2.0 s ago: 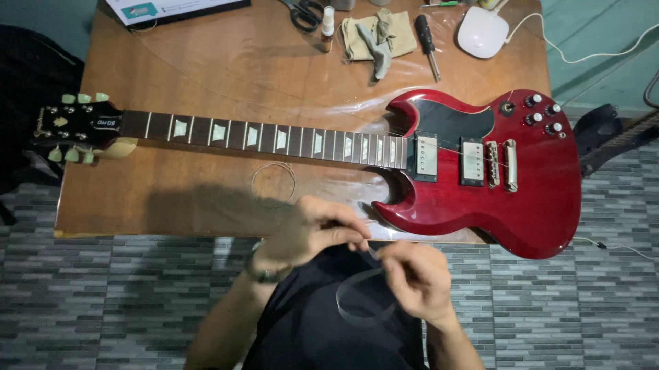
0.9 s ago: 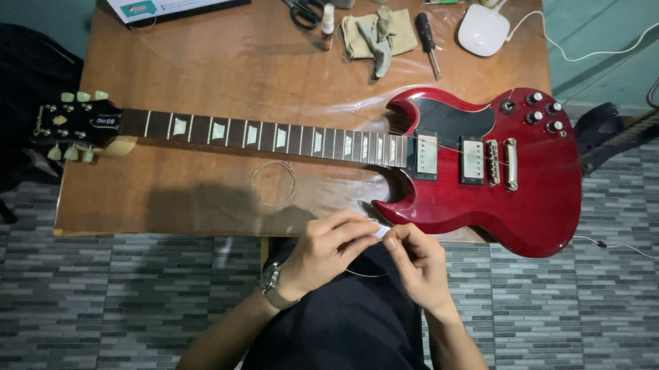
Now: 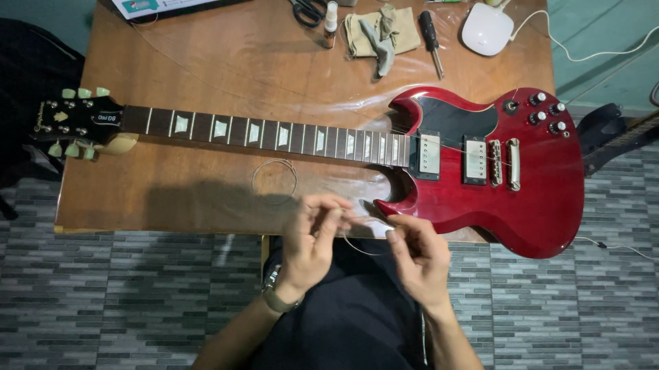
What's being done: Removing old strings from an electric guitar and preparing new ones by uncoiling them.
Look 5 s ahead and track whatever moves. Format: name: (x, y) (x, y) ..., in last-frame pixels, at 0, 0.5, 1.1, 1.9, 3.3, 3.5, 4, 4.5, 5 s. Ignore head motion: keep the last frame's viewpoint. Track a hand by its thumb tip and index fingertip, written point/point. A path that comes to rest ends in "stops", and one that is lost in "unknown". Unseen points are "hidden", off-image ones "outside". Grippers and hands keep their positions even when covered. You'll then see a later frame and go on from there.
coiled guitar string: (366, 235) (378, 235) (380, 234) (374, 213) (362, 238) (363, 245) (358, 245) (356, 239) (358, 238)
left hand: (336, 210)/(340, 206) (384, 234)/(384, 225) (375, 219)/(378, 208) (370, 196)/(362, 178) (366, 230)/(354, 208) (359, 236)/(364, 232) (359, 236)/(367, 223) (360, 219)/(362, 214) (364, 232)/(364, 227)
right hand: (391, 234)/(392, 219) (401, 231)/(396, 221) (407, 231)/(401, 222) (403, 201)/(396, 198) (385, 225)/(376, 224) (379, 226)/(374, 228) (377, 217)/(371, 223) (371, 220)/(369, 218) (366, 226)/(364, 230)

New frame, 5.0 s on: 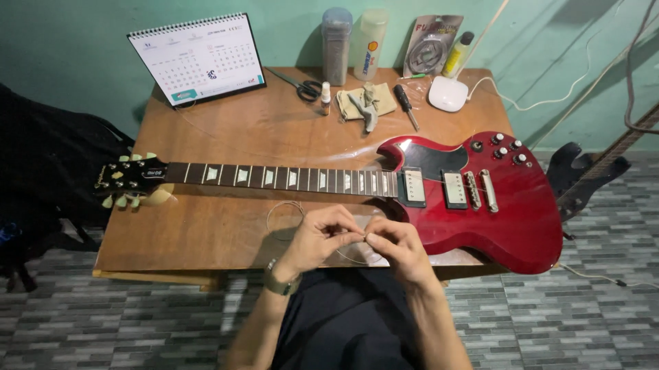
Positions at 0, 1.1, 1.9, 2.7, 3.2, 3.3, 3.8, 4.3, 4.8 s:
coiled guitar string: (359, 245) (355, 236) (354, 230) (354, 240) (348, 219) (342, 209) (353, 237) (357, 238) (360, 239)
left hand: (364, 237)/(363, 232) (355, 237)/(347, 205) (342, 211)/(344, 226) (356, 225)/(359, 240) (319, 201)/(313, 217) (296, 192)/(292, 207) (352, 217)/(345, 237) (348, 215)/(344, 230) (351, 221)/(352, 237)
right hand: (365, 234)/(364, 239) (367, 226)/(365, 223) (369, 225)/(366, 213) (357, 235)/(357, 215) (371, 218)/(365, 215) (386, 213)/(380, 208) (359, 227)/(359, 224) (373, 220)/(363, 220) (376, 214)/(370, 207)

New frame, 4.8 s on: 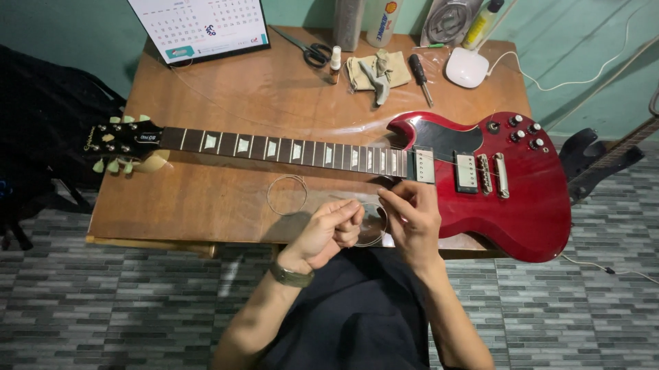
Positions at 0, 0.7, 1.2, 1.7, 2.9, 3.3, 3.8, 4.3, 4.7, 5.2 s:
coiled guitar string: (367, 223) (359, 213) (357, 213) (358, 220) (355, 213) (355, 220) (356, 226) (357, 220) (358, 231) (360, 235)
left hand: (358, 203)/(359, 220) (345, 194)/(352, 216) (350, 197)/(356, 219) (351, 200)/(358, 229) (321, 193)/(343, 169) (328, 183)/(366, 212) (339, 189)/(378, 210) (342, 203)/(340, 220) (348, 213)/(351, 211) (361, 223)/(363, 226)
right hand: (386, 197)/(381, 190) (384, 218)/(380, 206) (403, 206)/(394, 200) (390, 205)/(386, 202) (370, 217)/(376, 204) (337, 251)/(362, 194) (345, 246)/(360, 196) (371, 228)/(378, 200) (371, 230)/(368, 225) (376, 239)/(370, 231)

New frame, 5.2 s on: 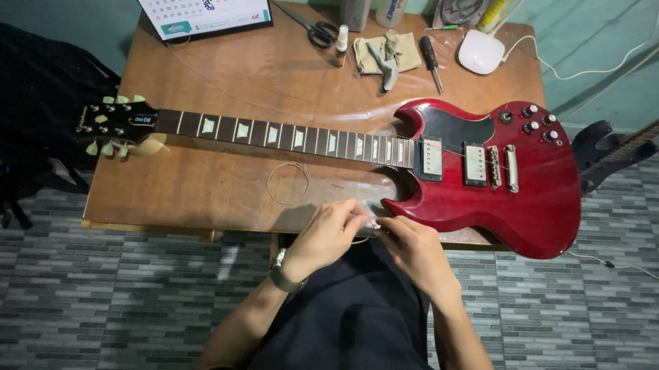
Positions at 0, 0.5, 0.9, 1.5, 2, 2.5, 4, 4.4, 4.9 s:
coiled guitar string: (364, 227) (362, 227) (366, 226) (366, 227) (367, 224) (367, 226) (272, 195) stops
long loose guitar string: (453, 152) (453, 152) (453, 152) (453, 152) (453, 152) (453, 152) (456, 153) (458, 149) (363, 122)
left hand: (364, 215)/(367, 218) (367, 217)/(370, 223) (370, 214)/(374, 220) (364, 202)/(368, 212) (366, 202)/(371, 199) (363, 214)/(369, 217) (303, 197)/(303, 196) (302, 195)/(304, 195) (334, 122)/(330, 93)
right hand: (380, 232)/(373, 224) (396, 216)/(391, 210) (399, 212)/(396, 207) (384, 239)/(379, 212) (388, 216)/(386, 209) (386, 215)/(382, 208) (505, 172)/(510, 170) (499, 164)/(501, 164) (367, 126)/(368, 121)

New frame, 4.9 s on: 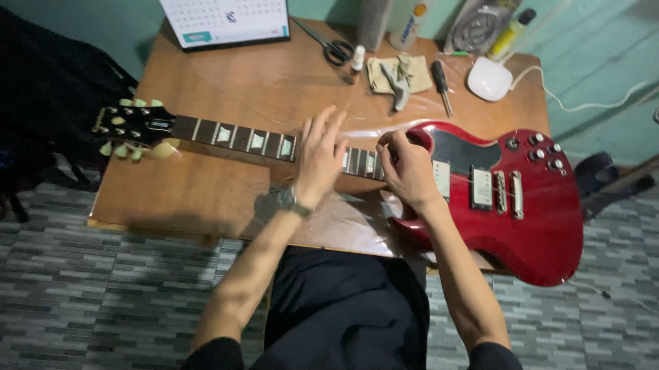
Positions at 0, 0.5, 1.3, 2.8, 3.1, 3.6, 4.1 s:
long loose guitar string: (377, 143) (335, 117) (341, 180) (327, 120) (340, 112) (330, 268) (384, 278)
left hand: (346, 140)/(345, 113) (327, 113)/(329, 113) (287, 83)/(288, 80) (322, 101)/(318, 90) (315, 104)/(311, 91) (253, 58)/(261, 60) (277, 120)/(287, 81)
right hand: (379, 146)/(380, 142) (345, 122)/(342, 122) (414, 264)/(414, 263) (332, 111)/(331, 113) (349, 100)/(348, 101) (492, 171)/(494, 204) outside

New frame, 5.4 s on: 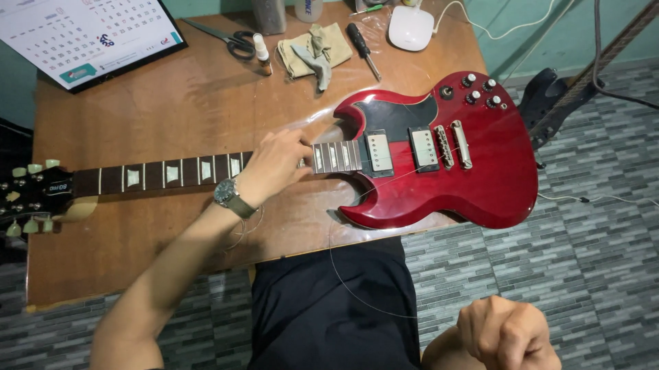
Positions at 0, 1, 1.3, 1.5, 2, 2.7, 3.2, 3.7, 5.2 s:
long loose guitar string: (341, 282) (343, 280) (346, 279) (345, 276) (339, 278) (349, 315) (371, 268) (356, 269) (367, 277)
left hand: (312, 173)/(308, 161) (335, 125)/(330, 130) (319, 87)/(318, 89) (319, 84)/(317, 86) (307, 119)/(310, 125) (372, 270)/(383, 247) (358, 266)/(362, 262) (347, 271)/(344, 276) (359, 287)/(354, 289)
right hand: (509, 369)/outside (505, 367)/outside (504, 366)/(497, 369) (506, 363)/(495, 366) (482, 358)/(477, 358) (399, 272)/(397, 267) (381, 269)/(387, 263) (376, 270)/(365, 271) (374, 278)/(384, 276)

